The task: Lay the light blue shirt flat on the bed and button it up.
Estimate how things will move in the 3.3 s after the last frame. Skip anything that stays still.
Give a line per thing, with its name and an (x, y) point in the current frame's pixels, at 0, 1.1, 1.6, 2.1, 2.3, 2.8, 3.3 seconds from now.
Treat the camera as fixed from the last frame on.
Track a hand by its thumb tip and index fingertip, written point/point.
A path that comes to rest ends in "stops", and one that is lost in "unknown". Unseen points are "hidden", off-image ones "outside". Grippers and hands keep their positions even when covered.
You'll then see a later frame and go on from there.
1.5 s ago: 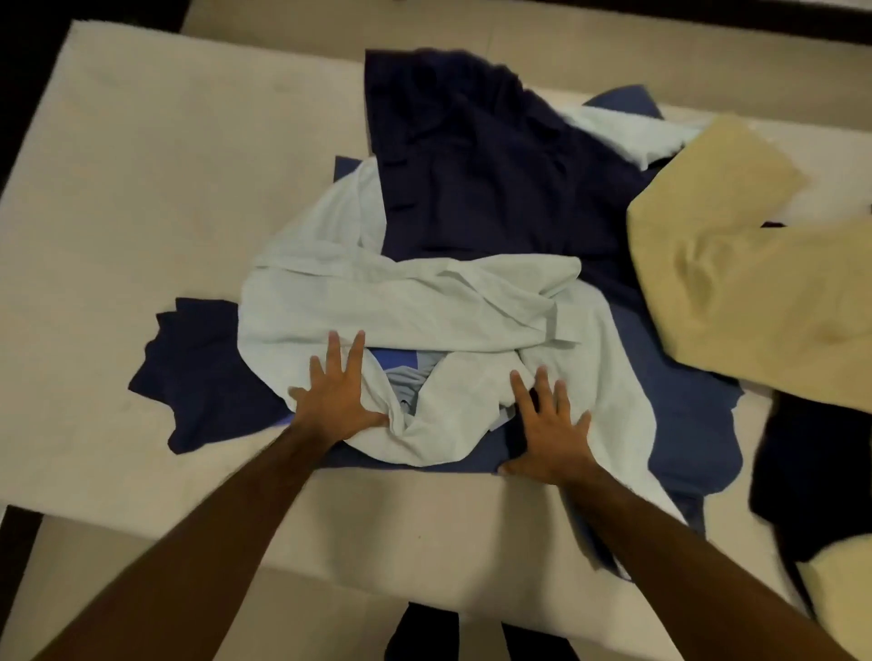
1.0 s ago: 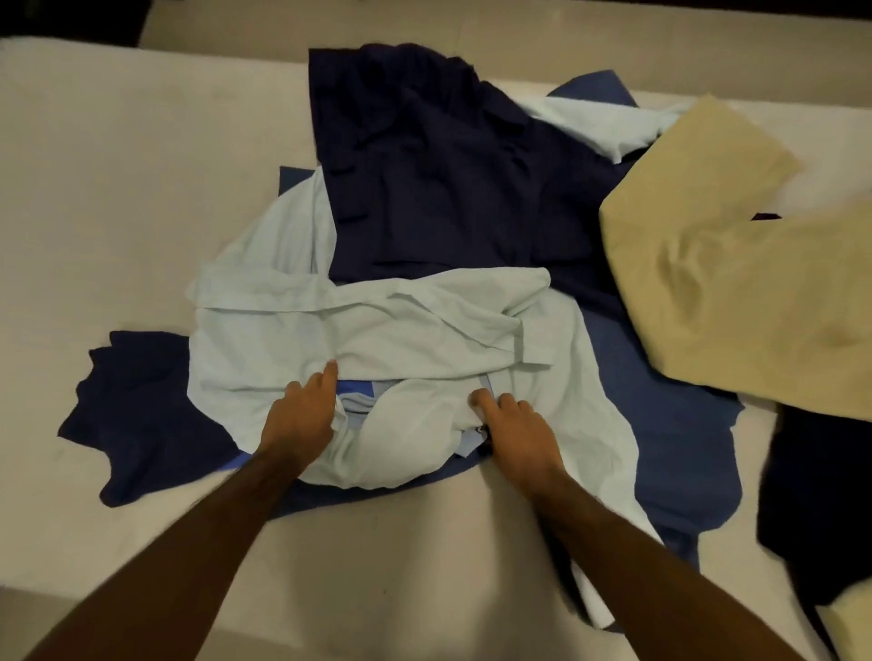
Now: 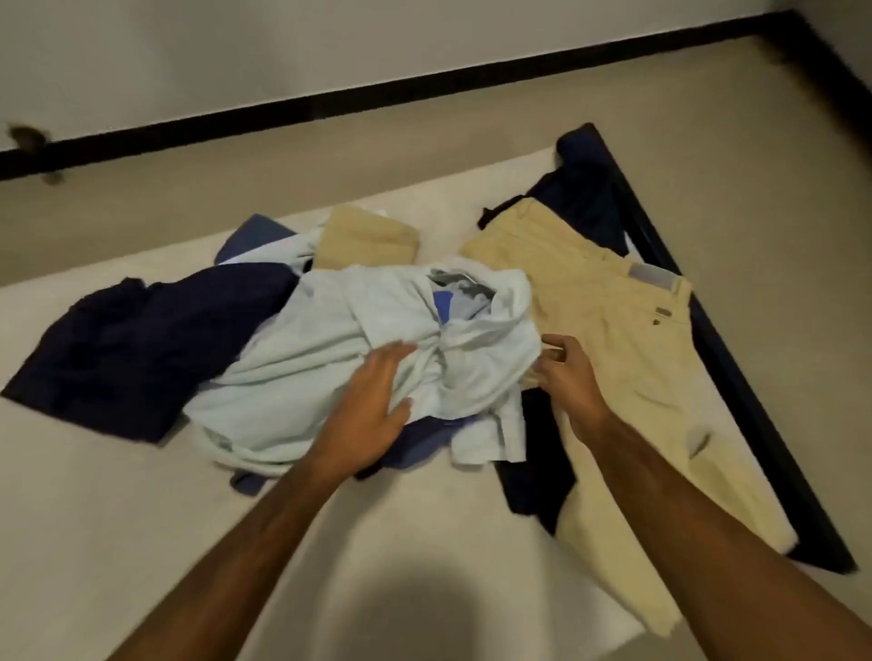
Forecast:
light blue shirt: (375, 348) (404, 326) (355, 318) (178, 372) outside outside outside
bundle of dark blue clothes: (170, 348) (270, 312) (290, 333) (227, 381) (94, 402) outside (61, 477)
khaki trousers: (606, 334) (616, 339) (530, 298) (97, 302) outside outside (92, 468)
left hand: (414, 391)/(423, 340) (426, 360)/(399, 297) (395, 323)/(378, 302) (166, 333)/(188, 301) outside outside outside
right hand: (550, 364)/(562, 345) (585, 414)/(588, 381) (473, 300)/(461, 268) (162, 355)/(94, 313) outside outside (67, 447)/(121, 364)

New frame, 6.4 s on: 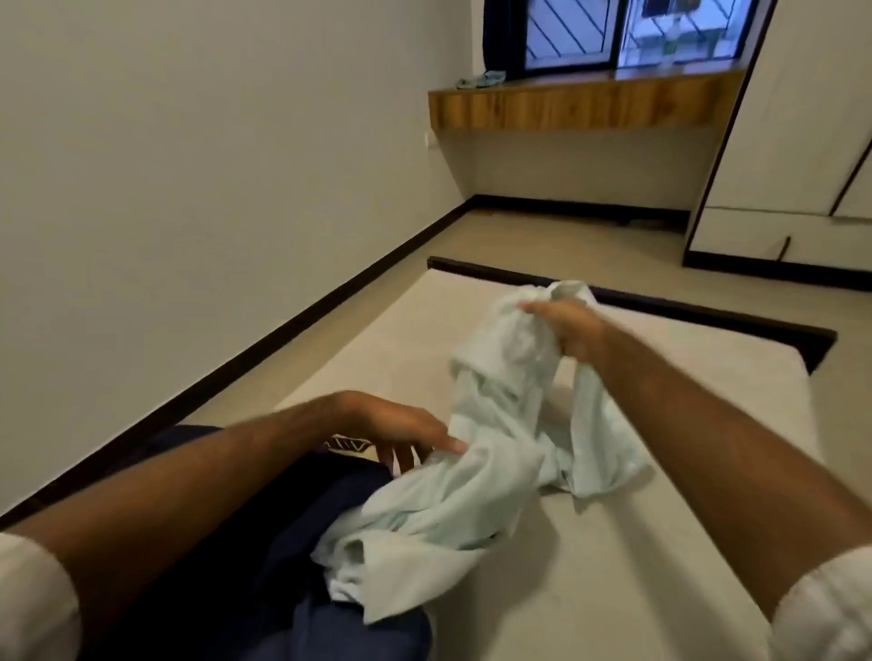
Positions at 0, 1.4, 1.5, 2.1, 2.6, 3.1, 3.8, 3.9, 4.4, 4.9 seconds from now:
light blue shirt: (490, 443) (453, 435) (420, 481) (395, 553) (482, 449) (476, 500) (518, 531) (535, 525) (529, 519) (439, 522)
bundle of dark blue clothes: (272, 559) outside outside outside outside outside outside outside outside outside
khaki trousers: hidden outside outside outside outside outside outside (325, 538) (357, 504) (393, 645)
left hand: (463, 460)/(446, 463) (195, 528)/(232, 480) (201, 523)/(246, 470) (212, 508)/(271, 489) (207, 505)/(208, 498) (297, 547)/(305, 508) (280, 569)/(293, 489) (322, 553)/(344, 469) (358, 576)/(373, 520) (172, 637)/(183, 602)
right hand: (517, 318)/(528, 332) (527, 317)/(540, 327) (499, 406)/(539, 384) (333, 494)/(331, 478) (529, 372)/(534, 351) (401, 588)/(375, 559) (509, 527)/(502, 439) (433, 632)/(413, 542) (557, 495)/(560, 428) (376, 616)/(381, 558)

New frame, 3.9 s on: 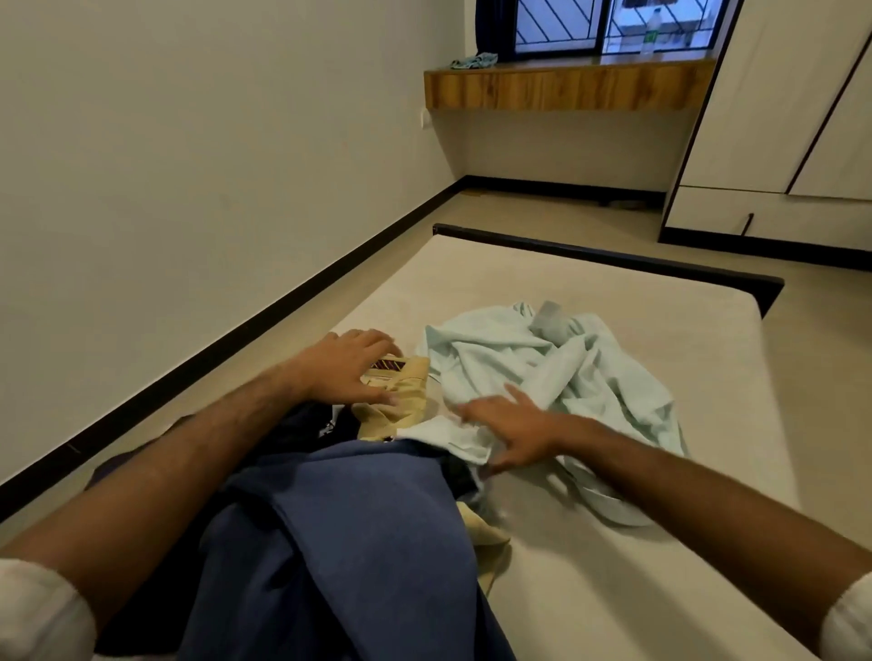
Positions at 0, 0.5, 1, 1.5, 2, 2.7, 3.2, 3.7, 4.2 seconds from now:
light blue shirt: (559, 382) (547, 400) (483, 390) (483, 390) (483, 390) (483, 390) (560, 387) (603, 365) (563, 438)
bundle of dark blue clothes: (327, 538) (333, 520) (257, 598) outside outside outside hidden hidden hidden
khaki trousers: (398, 402) (400, 409) (434, 515) (342, 556) (320, 559) stops
left hand: (401, 405)/(405, 359) (413, 447)/(417, 415) (276, 482)/(278, 463) outside (158, 604)/(171, 526) (348, 446)/(357, 431) (547, 439)/(562, 408) (440, 272)/(445, 269) (475, 392)/(487, 371)
right hand: (481, 469)/(458, 418) (568, 384)/(569, 335) (438, 456)/(435, 427) outside/(81, 642) (290, 602)/(293, 527) (415, 440)/(407, 435) (647, 434)/(640, 410) (796, 350)/(774, 355) (668, 430)/(668, 413)

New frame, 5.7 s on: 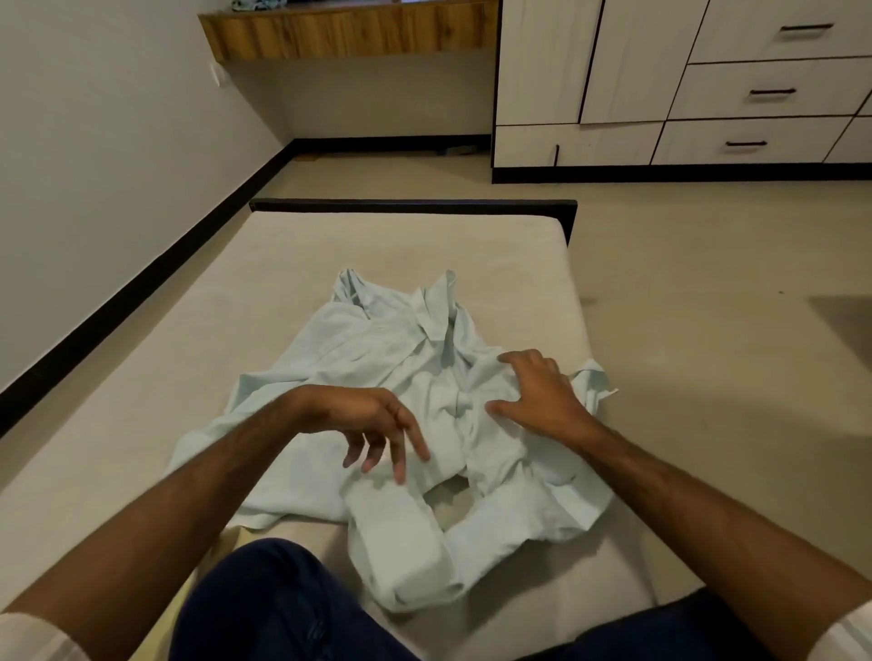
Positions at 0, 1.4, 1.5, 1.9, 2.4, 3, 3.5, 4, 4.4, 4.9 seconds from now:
light blue shirt: (416, 423) (403, 429) (401, 432) (438, 446) (430, 445) (429, 446) (364, 202) (310, 120) (189, 4) (97, 183)
left hand: (394, 428)/(418, 438) (341, 385)/(309, 331) (371, 378)/(368, 332) (499, 343)/(501, 369) (478, 304)/(496, 304) (432, 319)/(434, 298) (344, 15)/outside outside outside outside
right hand: (490, 410)/(505, 366) (522, 425)/(544, 360) (516, 424)/(556, 368) (525, 362)/(516, 357) (504, 273)/(491, 331) (471, 285)/(450, 284) outside outside outside outside

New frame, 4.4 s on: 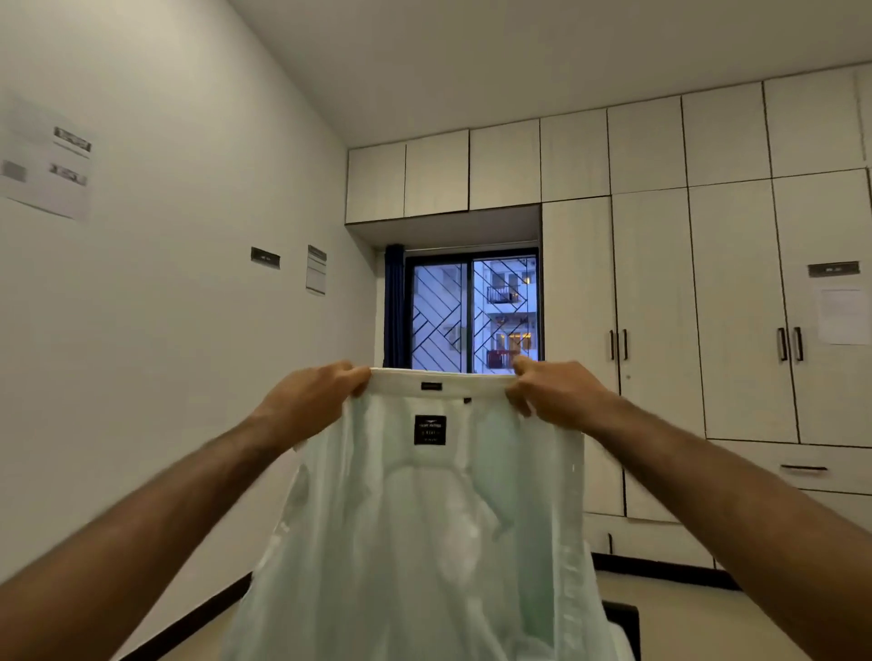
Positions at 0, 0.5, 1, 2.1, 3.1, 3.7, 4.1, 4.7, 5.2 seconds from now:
light blue shirt: (429, 525) (399, 612) outside outside (419, 610) (442, 595) (458, 579) (437, 539) (409, 586)
left hand: (331, 388)/(355, 387) (324, 471)/(342, 453) (275, 577)/(325, 569) (386, 501)/(375, 506) (415, 423)/(403, 421) (391, 537)/(403, 508) (374, 436)/(374, 439) (349, 416)/(329, 410) (293, 470)/(287, 482)
right hand: (539, 397)/(521, 399) (533, 472)/(487, 463) (508, 530)/(486, 517) (479, 548)/(469, 550) (438, 449)/(437, 443) (468, 441)/(474, 436) (517, 391)/(512, 389) (537, 334)/(533, 328) (472, 423)/(463, 428)

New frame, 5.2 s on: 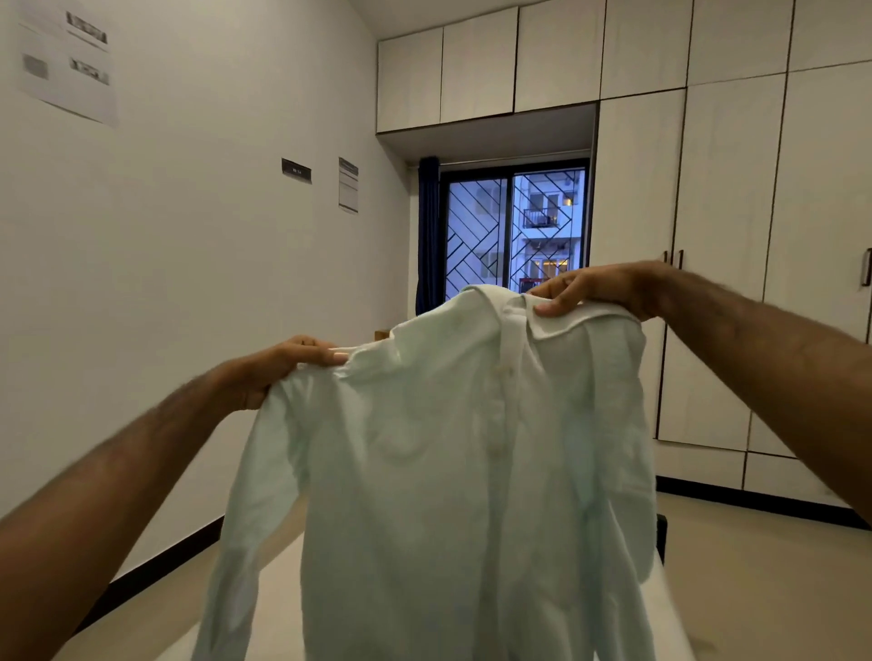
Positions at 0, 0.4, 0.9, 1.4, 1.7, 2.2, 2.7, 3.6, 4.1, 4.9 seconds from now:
light blue shirt: (470, 477) (410, 549) (417, 523) (423, 578) (429, 581) (432, 581) (433, 577) (450, 573) (438, 594) (442, 576)
left hand: (350, 365)/(343, 380) (337, 429)/(335, 433) (349, 419)/(359, 416) (430, 609)/(435, 589) (451, 623)/(441, 588) (437, 631)/(435, 593) outside/(462, 648) (443, 590)/(450, 585) outside (296, 620)/(311, 599)
right hand: (534, 326)/(521, 333) (497, 426)/(488, 433) (481, 392)/(479, 371) (505, 584)/(523, 555) (518, 614)/(532, 593) (557, 595)/(560, 575) outside (578, 629)/(569, 606) outside outside/(610, 642)

